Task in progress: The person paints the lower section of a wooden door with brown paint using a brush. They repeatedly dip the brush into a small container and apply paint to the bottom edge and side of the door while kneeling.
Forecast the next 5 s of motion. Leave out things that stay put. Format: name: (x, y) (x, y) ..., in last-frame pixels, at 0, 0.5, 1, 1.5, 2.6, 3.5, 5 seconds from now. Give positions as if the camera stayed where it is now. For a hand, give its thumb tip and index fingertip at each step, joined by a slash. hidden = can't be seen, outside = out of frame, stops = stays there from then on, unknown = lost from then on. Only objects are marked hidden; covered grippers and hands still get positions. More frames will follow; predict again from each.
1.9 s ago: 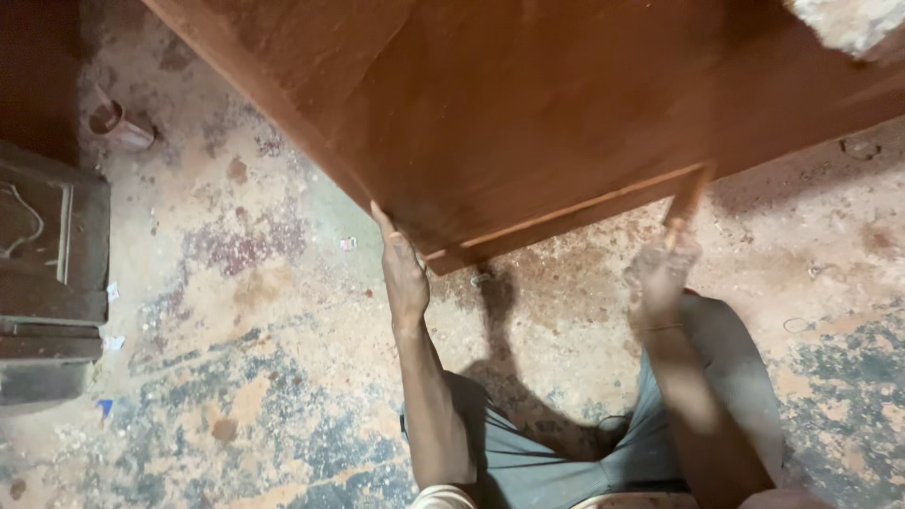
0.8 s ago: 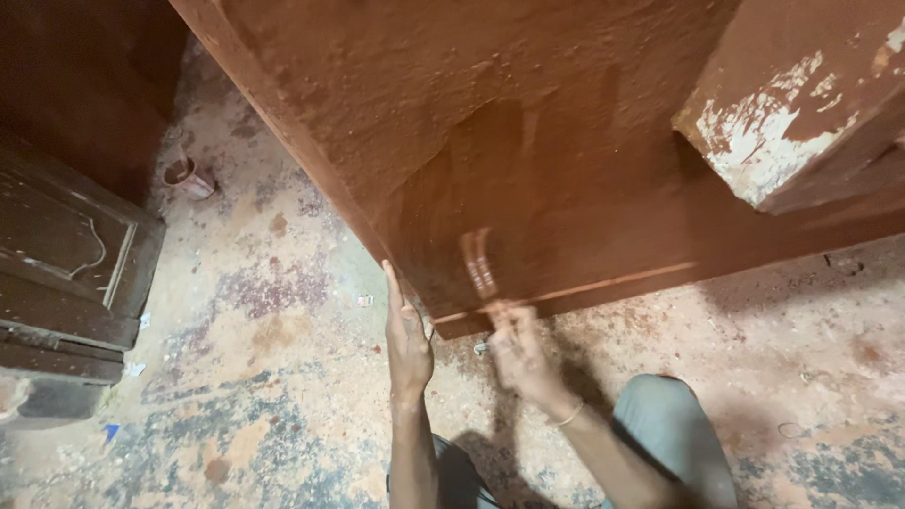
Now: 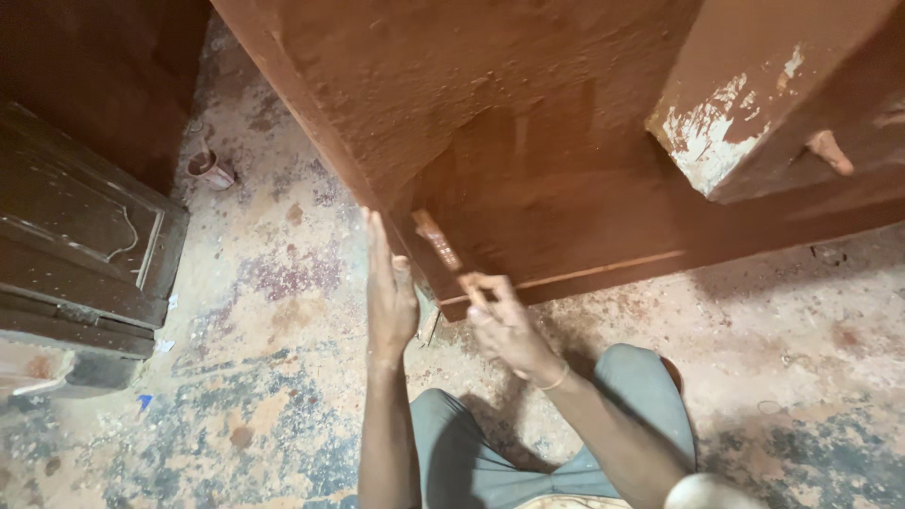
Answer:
wide wooden-handled paintbrush: (447, 256) (621, 180) (500, 171) (449, 193) (503, 175) outside (491, 113)
left hand: (399, 256)/(374, 213) (434, 209)/(383, 155) (407, 171)/(348, 108) (415, 133)/(340, 72) (430, 141)/(362, 80) (425, 79)/outside (374, 21)/outside
right hand: (476, 303)/(471, 275) (598, 249)/(611, 215) (528, 236)/(520, 202) (468, 260)/(469, 229) (520, 252)/(520, 211) (752, 95)/(761, 48) (535, 182)/(513, 138)

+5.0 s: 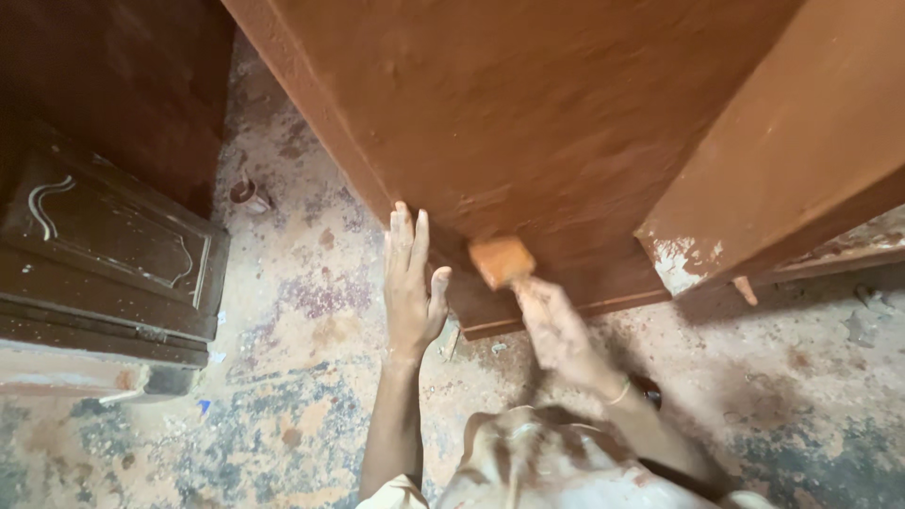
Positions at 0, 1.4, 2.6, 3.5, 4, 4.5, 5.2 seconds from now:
wide wooden-handled paintbrush: (511, 270) (459, 284) (583, 259) (605, 274) (694, 198) (574, 293) (564, 283)
left hand: (450, 263)/(420, 213) (386, 284)/(390, 227) (415, 283)/(395, 234) (410, 278)/(400, 233) (435, 276)/(406, 240) (435, 275)/(407, 239) (427, 280)/(411, 238)
right hand: (539, 320)/(525, 287) (482, 335)/(470, 297) (597, 309)/(593, 273) (616, 299)/(611, 291) (667, 265)/(686, 234) (587, 321)/(578, 315) (571, 329)/(578, 306)

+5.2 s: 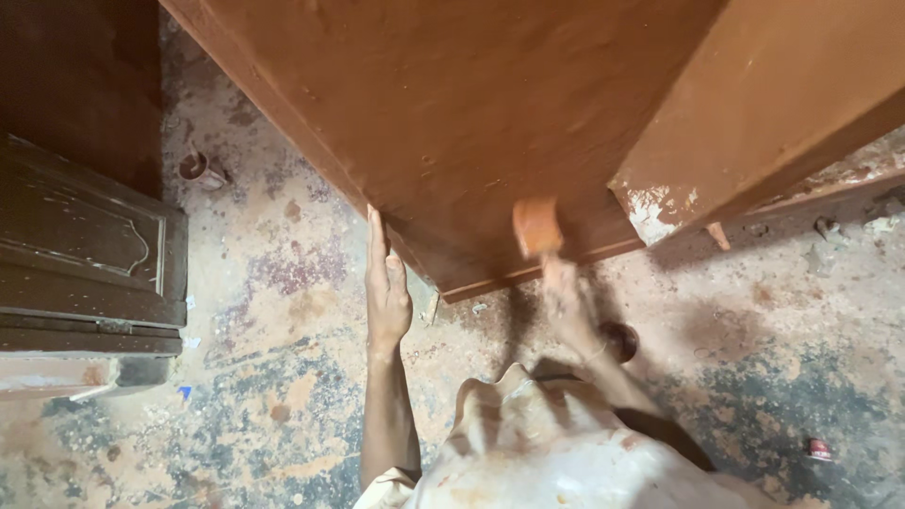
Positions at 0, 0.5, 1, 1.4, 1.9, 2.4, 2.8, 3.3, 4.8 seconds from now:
wide wooden-handled paintbrush: (542, 240) (514, 207) (428, 254) (446, 248) (434, 238) (444, 279) (455, 243) (510, 247) (552, 200)
left hand: (395, 255)/(375, 209) (405, 255)/(385, 216) (454, 283)/(470, 268) (449, 278)/(461, 280) (437, 294)/(434, 262) (448, 306)/(445, 291) (459, 289)/(460, 261) (512, 279)/(511, 257) (528, 251)/(527, 219)
right hand: (552, 286)/(557, 263) (556, 263)/(536, 234) (531, 245)/(539, 192) (525, 241)/(535, 180) (524, 248)/(537, 182) (530, 249)/(542, 185) (530, 249)/(540, 189) (573, 234)/(601, 171) (637, 206)/(656, 181)

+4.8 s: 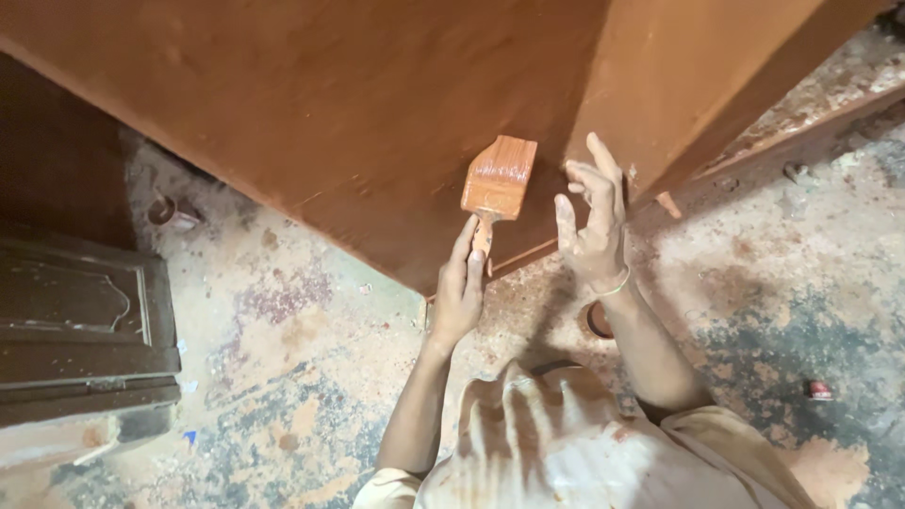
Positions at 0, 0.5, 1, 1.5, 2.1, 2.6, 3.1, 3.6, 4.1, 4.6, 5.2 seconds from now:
wide wooden-handled paintbrush: (492, 201) (459, 296) (374, 241) (432, 285) (388, 257) (407, 266) (351, 250) (423, 273) (361, 275) (421, 285) (359, 258)
left hand: (476, 254)/(473, 223) (461, 318)/(461, 300) (394, 299)/(374, 264) (444, 322)/(432, 300) (403, 296)/(384, 274) (417, 317)/(405, 288) (384, 301)/(359, 272) (435, 319)/(427, 295) (390, 324)/(372, 300) (433, 320)/(424, 299) (383, 303)/(368, 280)
right hand: (561, 195)/(574, 168) (509, 235)/(536, 174) (483, 232)/(510, 161) (475, 243)/(491, 168) (469, 247)/(487, 170) (469, 245)/(482, 170) (468, 245)/(478, 170) (467, 246)/(475, 173) (469, 245)/(475, 178) stops

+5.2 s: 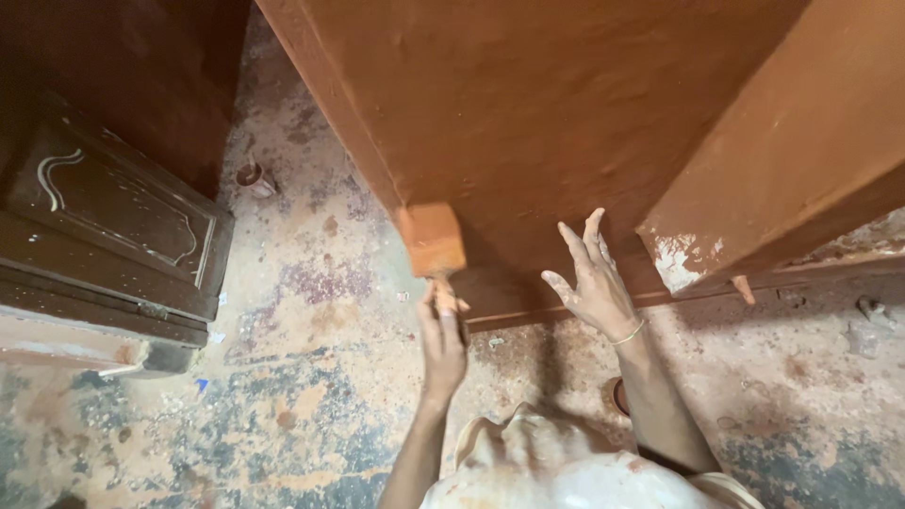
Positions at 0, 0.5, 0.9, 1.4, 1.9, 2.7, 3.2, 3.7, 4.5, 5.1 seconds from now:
wide wooden-handled paintbrush: (437, 259) (475, 273) (445, 229) (489, 282) (450, 255) (489, 307) (467, 226) (458, 274) (490, 307) (558, 250)
left hand: (446, 306)/(437, 282) (472, 322)/(469, 296) (453, 299)/(442, 266) (488, 328)/(486, 307) (459, 308)/(447, 280) (489, 331)/(484, 316) (471, 308)/(457, 270) (457, 320)/(452, 291) (492, 340)/(488, 319) (555, 322)/(542, 292)
right hand: (545, 275)/(564, 223) (549, 278)/(566, 225) (554, 267)/(582, 206) (560, 266)/(577, 208) (568, 270)/(590, 211) (577, 260)/(592, 203) (573, 262)/(597, 202) (573, 264)/(598, 203) (571, 268)/(594, 203) (565, 293)/(548, 300)

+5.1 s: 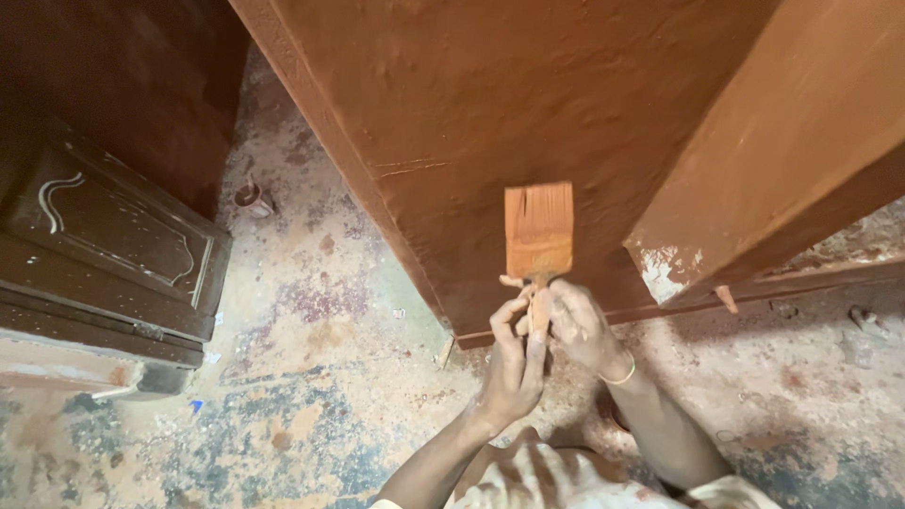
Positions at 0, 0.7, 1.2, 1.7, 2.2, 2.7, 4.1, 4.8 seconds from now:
wide wooden-handled paintbrush: (539, 259) (563, 286) (599, 275) (645, 226) (583, 296) (682, 216) (528, 290) (490, 324)
left hand: (537, 330)/(524, 300) (462, 281)/(428, 241) (456, 279)/(407, 239) stops
right hand: (546, 300)/(530, 308) (577, 317)/(569, 312) (596, 303)/(582, 301) (658, 287)/(651, 257) (593, 346)/(589, 302) (677, 306)/(685, 245) (541, 335)/(537, 294) (503, 355)/(505, 321)

